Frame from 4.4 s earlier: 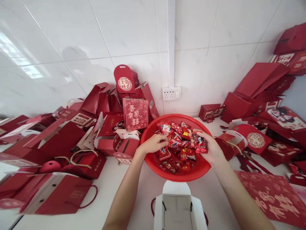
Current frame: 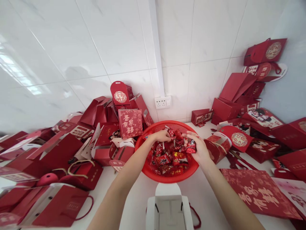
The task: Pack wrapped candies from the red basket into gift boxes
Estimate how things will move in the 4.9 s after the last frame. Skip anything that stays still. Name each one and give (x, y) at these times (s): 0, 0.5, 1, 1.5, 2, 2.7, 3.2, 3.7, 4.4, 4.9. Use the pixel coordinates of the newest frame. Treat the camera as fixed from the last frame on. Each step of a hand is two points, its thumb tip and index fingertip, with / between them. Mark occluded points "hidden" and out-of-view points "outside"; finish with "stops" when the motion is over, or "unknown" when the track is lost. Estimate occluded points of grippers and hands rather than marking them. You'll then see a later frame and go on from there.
handful of red wrapped candies: (190, 145) (188, 146) (184, 141) (187, 145) (188, 144) (189, 144) (189, 145) (189, 144) (188, 148) (187, 146)
left hand: (171, 141)/(169, 142) (169, 135)/(168, 137) (178, 144)/(175, 138) (176, 139)/(173, 140) (168, 139)/(171, 141) (167, 148)/(169, 147) (171, 140)/(169, 142) (171, 132)/(170, 134) (170, 140)/(169, 143) (167, 150)/(165, 147)
right hand: (186, 135)/(188, 133) (183, 134)/(184, 134) (177, 136)/(179, 138) (183, 132)/(185, 136) (186, 131)/(187, 134) (186, 131)/(188, 134) (186, 131)/(187, 134) (187, 131)/(187, 133) (181, 136)/(182, 135) (182, 133)/(184, 135)

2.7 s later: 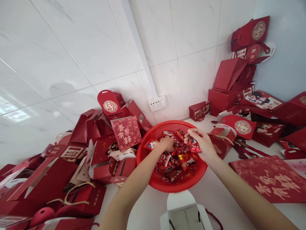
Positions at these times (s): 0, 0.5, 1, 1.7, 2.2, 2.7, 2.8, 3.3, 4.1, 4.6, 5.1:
left hand: (171, 151)/(172, 149) (173, 142)/(172, 144) (172, 134)/(171, 136) (172, 142)/(172, 145) (171, 153)/(168, 151) (170, 154)/(168, 152) (169, 153)/(167, 151) (171, 141)/(169, 137) (176, 149)/(179, 146) (176, 156)/(175, 156) (180, 155)/(180, 157)
right hand: (188, 130)/(190, 133) (188, 130)/(189, 133) (188, 130)/(189, 132) (183, 137)/(184, 135) (184, 133)/(186, 135) (184, 134)/(186, 135) (185, 133)/(186, 135) (185, 133)/(186, 134) (187, 136)/(189, 130) stops

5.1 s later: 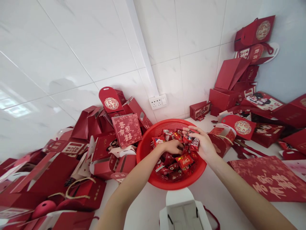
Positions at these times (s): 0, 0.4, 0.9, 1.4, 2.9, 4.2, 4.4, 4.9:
left hand: (179, 154)/(180, 156) (179, 155)/(179, 156) (178, 156)/(177, 156) (178, 157)/(179, 160) (179, 137)/(179, 133) (165, 131)/(168, 128) (173, 134)/(177, 133) (179, 142)/(177, 139)
right hand: (188, 135)/(191, 128) (188, 134)/(191, 128) (188, 134)/(190, 129) (187, 135)/(190, 129) (186, 137)/(186, 128) (191, 129)/(193, 129) stops

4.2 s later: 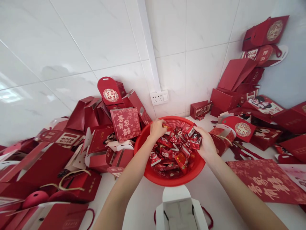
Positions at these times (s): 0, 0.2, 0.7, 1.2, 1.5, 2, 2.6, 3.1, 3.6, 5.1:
handful of red wrapped candies: (194, 137) (194, 138) (194, 138) (196, 137) (196, 136) (197, 135) (197, 135) (197, 136) (196, 136) (188, 181)
left hand: (165, 128)/(167, 125) (173, 131)/(176, 131) (178, 140)/(176, 137) (171, 137)/(178, 135) (173, 143)/(180, 136) (182, 141)/(185, 136) (179, 149)/(186, 150) (184, 157)/(184, 154) (182, 154)/(182, 154) (154, 213)/(164, 204)
right hand: (193, 127)/(195, 128) (193, 127)/(195, 128) (194, 127)/(195, 127) (198, 127)/(198, 127) (198, 126)/(199, 126) (202, 125)/(201, 126) (199, 126)/(200, 126) (199, 126)/(199, 126) (198, 126)/(199, 127) (166, 184)/(165, 194)

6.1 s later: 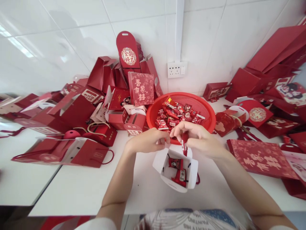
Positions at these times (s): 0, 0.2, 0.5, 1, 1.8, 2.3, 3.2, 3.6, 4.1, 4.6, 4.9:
red gift box with white lining and cord handles: (176, 169) (176, 170) (176, 169) (175, 168) (179, 168) (180, 169) (179, 176) (176, 178) (175, 174) (169, 163) (168, 164)
handful of red wrapped candies: (183, 146) (174, 160) (175, 171) (175, 171) (175, 171) (175, 171) hidden hidden hidden hidden hidden
left hand: (163, 146)/(169, 146) (164, 146)/(167, 147) (164, 145)/(168, 146) (163, 146)/(167, 146) (157, 162)/(161, 157) (120, 203)/(125, 200) (172, 208)/(178, 180) (174, 177)/(172, 167) (176, 171)/(174, 167) (167, 157)/(164, 156) (166, 157)/(162, 155)
right hand: (187, 146)/(176, 138) (180, 156)/(166, 153) (184, 144)/(173, 140) (196, 173)/(193, 168) (195, 169)/(196, 168) (196, 170)/(195, 168) (184, 167)/(190, 146) (186, 170)/(179, 165) (189, 162)/(185, 156) (183, 175)/(188, 174) (211, 171)/(201, 161)

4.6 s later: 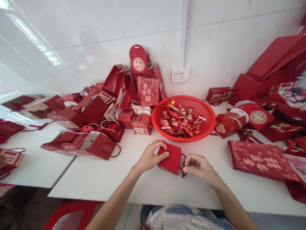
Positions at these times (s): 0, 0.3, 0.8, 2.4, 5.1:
red gift box with white lining and cord handles: (170, 158) (169, 158) (167, 158) (159, 154) hidden
left hand: (168, 152)/(165, 152) (167, 152)/(164, 150) (161, 148)/(161, 146) (156, 134)/(156, 122) unknown
right hand: (182, 168)/(186, 168) (204, 160)/(198, 154) (172, 163)/(169, 156) (163, 148)/(156, 132) (274, 108)/(265, 100)

